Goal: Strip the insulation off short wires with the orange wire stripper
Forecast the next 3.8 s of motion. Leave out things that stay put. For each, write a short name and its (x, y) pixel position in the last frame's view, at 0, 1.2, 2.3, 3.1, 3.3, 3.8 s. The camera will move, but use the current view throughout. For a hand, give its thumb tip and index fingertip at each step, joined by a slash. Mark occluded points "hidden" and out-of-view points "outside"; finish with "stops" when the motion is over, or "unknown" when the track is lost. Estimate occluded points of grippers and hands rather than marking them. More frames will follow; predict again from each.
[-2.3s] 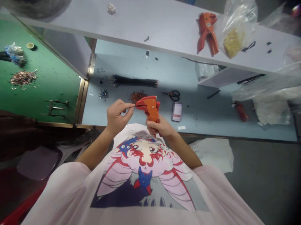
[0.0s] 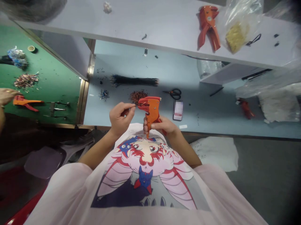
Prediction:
orange wire stripper: (152, 110) (153, 110) (162, 98) (153, 97) (152, 104) (150, 111)
short black wire: (132, 108) (132, 109) (138, 114) (126, 110) (131, 106) (140, 111)
left hand: (134, 108)/(135, 107) (134, 109)/(136, 108) (139, 115)/(141, 114) (129, 105)/(127, 106) (134, 106)/(133, 106) (141, 113)/(141, 112)
right hand: (152, 127)/(145, 124) (150, 125)/(149, 127) (144, 112)/(147, 108) (147, 107)/(147, 103) (151, 116)/(146, 112) (153, 126)/(145, 123)

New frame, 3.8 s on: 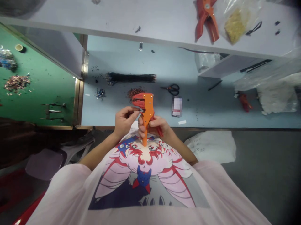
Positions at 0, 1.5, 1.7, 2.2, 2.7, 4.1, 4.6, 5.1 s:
orange wire stripper: (147, 109) (148, 111) (148, 111) (146, 107) (151, 105) (149, 107) (150, 106) (148, 104)
short black wire: (137, 109) (138, 113) (138, 113) (136, 110) (130, 107) (124, 103) (122, 111) (135, 112)
left hand: (139, 112)/(138, 111) (139, 116)/(141, 116) (139, 117)/(141, 116) (139, 112)/(140, 111) (130, 109)/(133, 107) (126, 100)/(126, 101) (123, 109)/(122, 110) (136, 112)/(136, 112)
right hand: (151, 124)/(143, 122) (148, 125)/(146, 130) (147, 124)/(146, 129) (143, 116)/(146, 124) (150, 104)/(149, 106) (148, 115)/(148, 112) (148, 114)/(147, 113) (140, 113)/(142, 110)

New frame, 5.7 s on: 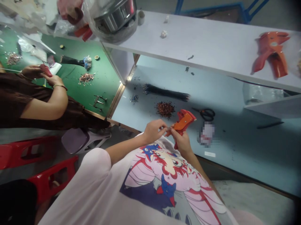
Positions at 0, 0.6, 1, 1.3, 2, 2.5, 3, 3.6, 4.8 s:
orange wire stripper: (183, 123) (182, 123) (185, 123) (199, 122) (189, 127) (184, 130) (184, 130) (183, 129) (175, 124)
short black wire: (167, 128) (170, 129) (170, 128) (163, 120) (164, 118) (164, 118) (166, 119) (167, 118) (164, 115)
left hand: (167, 128)/(167, 130) (167, 129)/(168, 130) (167, 128)/(167, 129) (165, 121)/(166, 121) (166, 119)/(165, 119) (165, 120)/(165, 119) (167, 121)/(168, 121) (167, 121)/(168, 120) (161, 116)/(165, 117)
right hand: (172, 128)/(172, 126) (173, 130)/(173, 128) (175, 129)/(176, 127) (184, 127)/(185, 124) (181, 138)/(176, 134) (177, 143)/(171, 138) (177, 144)/(172, 140) (176, 143)/(172, 140) (168, 133)/(167, 132)

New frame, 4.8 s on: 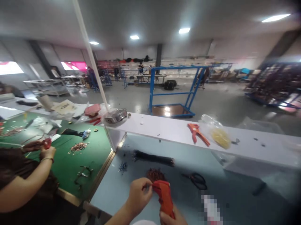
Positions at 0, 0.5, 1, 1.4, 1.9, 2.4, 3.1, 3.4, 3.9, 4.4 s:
orange wire stripper: (165, 197) (166, 196) (168, 195) (170, 194) (173, 198) (171, 203) (169, 208) (169, 206) (169, 198) (181, 185)
short black wire: (151, 185) (149, 185) (151, 187) (149, 183) (150, 185) (151, 191) (151, 192) (151, 191) (150, 188) (154, 191)
left hand: (149, 187)/(152, 188) (148, 188)/(151, 188) (150, 187)/(151, 190) (150, 183)/(150, 186) (151, 185)/(152, 190) (152, 191)/(152, 198) (151, 194)/(149, 199) (151, 193)/(150, 198) (152, 190)/(152, 195) (151, 192)/(152, 193)

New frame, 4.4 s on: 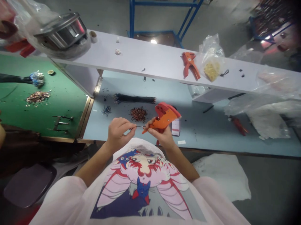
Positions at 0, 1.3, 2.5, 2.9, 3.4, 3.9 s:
orange wire stripper: (164, 118) (146, 125) (148, 127) (147, 127) (160, 117) (164, 115)
short black wire: (138, 127) (129, 120) (130, 123) (130, 123) (137, 128) (140, 126)
left hand: (135, 128)/(136, 129) (128, 122)/(130, 121) (131, 124)/(133, 124) (130, 124)/(132, 125) (134, 129)/(136, 128) (139, 126)/(139, 130)
right hand: (149, 130)/(151, 124) (141, 139)/(140, 135) (142, 139)/(145, 145) (143, 139)/(144, 141) (144, 127)/(146, 123) (148, 121)/(152, 119)

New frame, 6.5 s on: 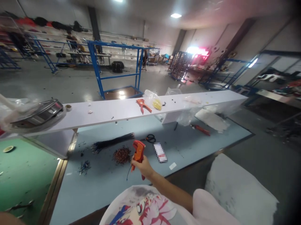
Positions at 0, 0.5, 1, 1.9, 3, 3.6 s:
orange wire stripper: (138, 154) (140, 154) (135, 152) (135, 156) stops
short black wire: (129, 173) (130, 168) (122, 171) (126, 177) (123, 184) (125, 184)
right hand: (132, 161)/(134, 158) (133, 160)/(135, 159) (126, 159)/(128, 158) (127, 164)/(129, 164) (126, 169)/(128, 168) (127, 168)/(128, 166)

